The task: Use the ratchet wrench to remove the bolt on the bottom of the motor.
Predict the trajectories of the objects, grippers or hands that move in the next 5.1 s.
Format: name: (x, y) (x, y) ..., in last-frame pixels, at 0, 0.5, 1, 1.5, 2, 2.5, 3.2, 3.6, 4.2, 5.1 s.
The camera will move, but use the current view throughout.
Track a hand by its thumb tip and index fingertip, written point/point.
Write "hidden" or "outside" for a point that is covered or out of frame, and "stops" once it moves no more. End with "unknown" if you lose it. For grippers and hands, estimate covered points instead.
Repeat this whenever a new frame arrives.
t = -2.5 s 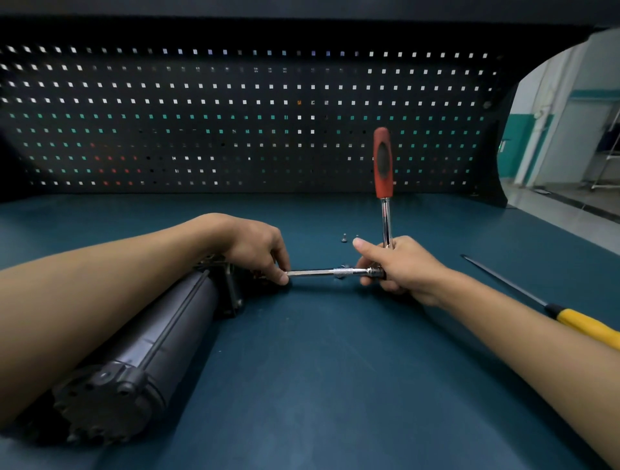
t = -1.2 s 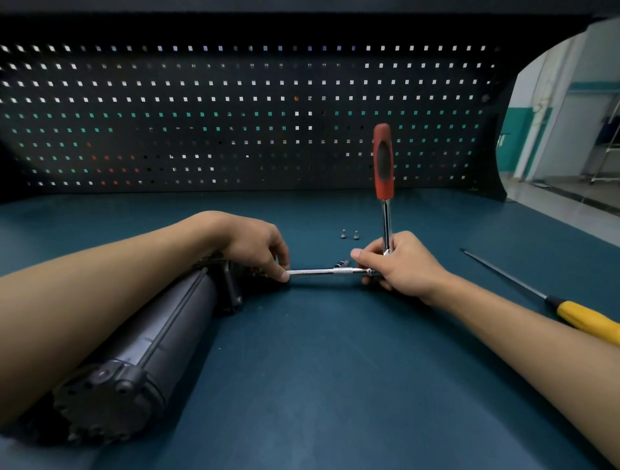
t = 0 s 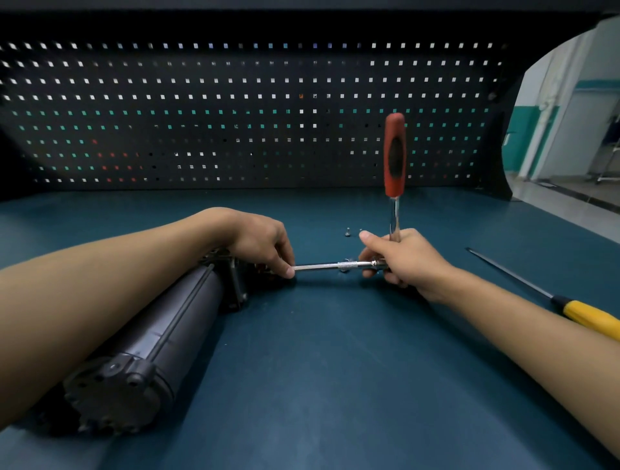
ratchet wrench with red handle and extension bar: (394, 211) (386, 220) (385, 231) (396, 238) (401, 252) (393, 209) (389, 255) (389, 224) (399, 239) (398, 220)
right hand: (359, 230)/(361, 262) (366, 233)/(366, 260) (364, 246)/(369, 260) (350, 257)/(355, 263) (358, 255)/(368, 261) (361, 225)/(364, 254) (366, 234)/(366, 258) (356, 248)/(373, 258) (352, 258)/(360, 265) (356, 236)/(360, 257)

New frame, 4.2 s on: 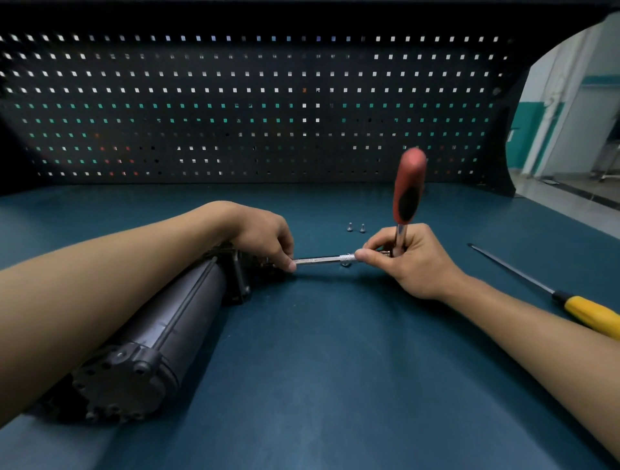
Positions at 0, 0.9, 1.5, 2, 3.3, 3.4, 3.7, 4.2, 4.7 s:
ratchet wrench with red handle and extension bar: (401, 234) (401, 215) (391, 220) (391, 252) (397, 262) (400, 268) (399, 242) (395, 210) (391, 219)
right hand: (355, 252)/(362, 259) (359, 231)/(362, 252) (362, 230)/(367, 252) (364, 237)/(368, 250) (357, 260)/(362, 260) (351, 259)/(353, 260) (353, 246)/(358, 259) (358, 233)/(359, 257) (369, 237)/(367, 260)

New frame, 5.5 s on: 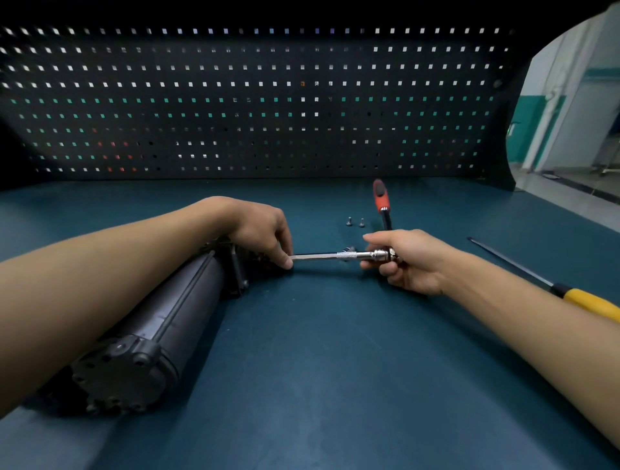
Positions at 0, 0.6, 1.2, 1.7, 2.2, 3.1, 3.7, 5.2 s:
ratchet wrench with red handle and extension bar: (387, 220) (397, 217) (403, 265) (400, 219) (392, 212) (392, 208) (404, 208) (393, 202)
left hand: (292, 266)/(289, 264) (292, 259)/(293, 260) (293, 260)/(294, 258) (291, 260)/(295, 259) (292, 261)/(295, 260) (294, 265)/(289, 263) (264, 254)/(294, 260) (332, 221)/(342, 212)
right hand: (362, 239)/(370, 249) (355, 249)/(363, 256) (350, 258)/(344, 241) (356, 226)/(360, 250) (369, 226)/(365, 258) (352, 254)/(359, 256) (362, 253)/(364, 251) (362, 248)/(366, 245)

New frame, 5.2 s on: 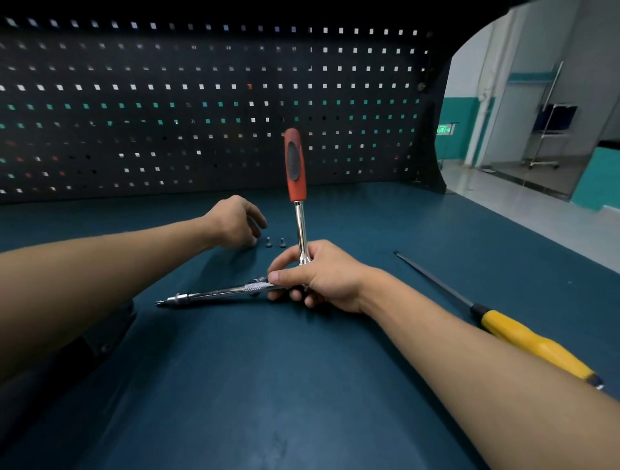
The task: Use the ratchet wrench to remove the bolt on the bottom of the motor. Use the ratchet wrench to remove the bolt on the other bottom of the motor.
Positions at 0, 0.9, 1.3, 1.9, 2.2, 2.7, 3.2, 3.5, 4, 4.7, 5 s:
ratchet wrench with red handle and extension bar: (300, 223) (294, 241) (288, 243) (284, 248) (285, 248) (286, 260) (302, 275) (310, 300) (292, 239) (283, 251) (295, 262)
left hand: (250, 242)/(261, 231) (179, 271)/(188, 280) (171, 293)/(166, 301) (168, 288)/(158, 309) (168, 288)/(152, 310) (169, 338)/(161, 331) (164, 346)/(166, 331) (167, 341)/(163, 332) (163, 347)/(160, 335) (160, 342)/(150, 336) (159, 344)/(171, 331)
right hand: (268, 280)/(272, 276) (257, 302)/(259, 298) (253, 306)/(257, 299) (252, 309)/(257, 304) (253, 310)/(256, 304) (260, 308)/(262, 312) (247, 320)/(243, 315) (257, 318)/(248, 299) (254, 249)/(255, 300) (246, 282)/(247, 311) (242, 314)/(245, 317)

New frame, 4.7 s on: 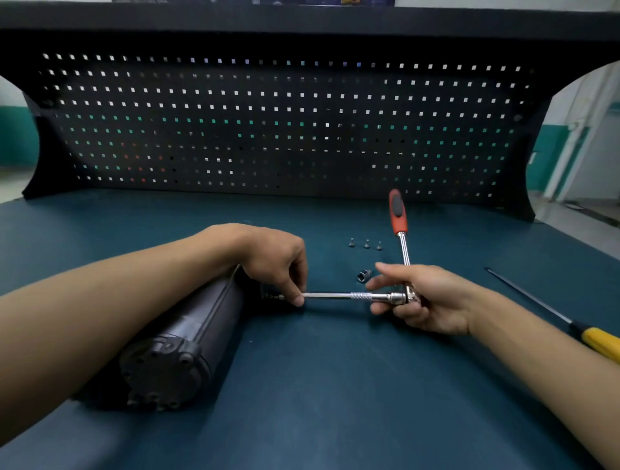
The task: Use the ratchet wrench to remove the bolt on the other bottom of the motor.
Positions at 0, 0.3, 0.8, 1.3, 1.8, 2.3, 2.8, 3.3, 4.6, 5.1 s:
ratchet wrench with red handle and extension bar: (404, 248) (415, 258) (419, 285) (405, 247) (405, 250) (419, 278) (419, 283) (407, 249) (415, 289) (415, 296)
right hand: (372, 268)/(367, 292) (365, 292)/(367, 295) (365, 283)/(364, 285) (379, 268)/(372, 294) (379, 275)/(370, 292) (377, 267)/(377, 287) (371, 274)/(393, 298) (376, 273)/(371, 307) (363, 299)/(363, 283) (374, 316)/(366, 289)

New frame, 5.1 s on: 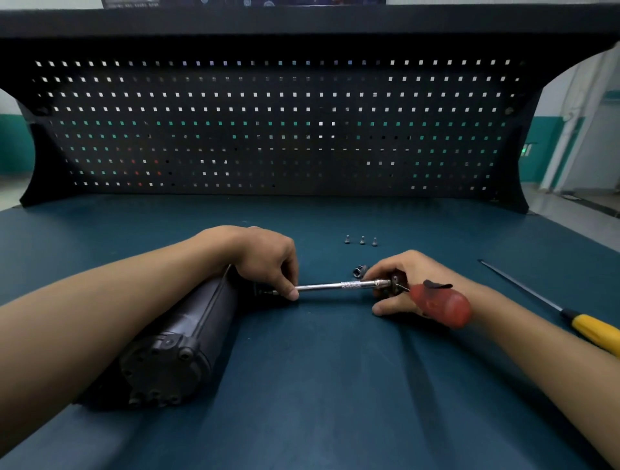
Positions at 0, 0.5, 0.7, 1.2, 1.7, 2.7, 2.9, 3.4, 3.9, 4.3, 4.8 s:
ratchet wrench with red handle and extension bar: (409, 290) (408, 260) (393, 238) (386, 252) (395, 242) (399, 240) (391, 241) (388, 256) (390, 249) (394, 241) (406, 301)
right hand: (369, 311)/(361, 284) (376, 284)/(378, 295) (373, 257)/(385, 304) (374, 259)/(399, 289) (378, 284)/(390, 297) (363, 277)/(387, 295) (367, 260)/(382, 287) (379, 262)/(394, 284) (371, 279)/(386, 284) (369, 291)/(377, 293) (370, 303)/(363, 293)

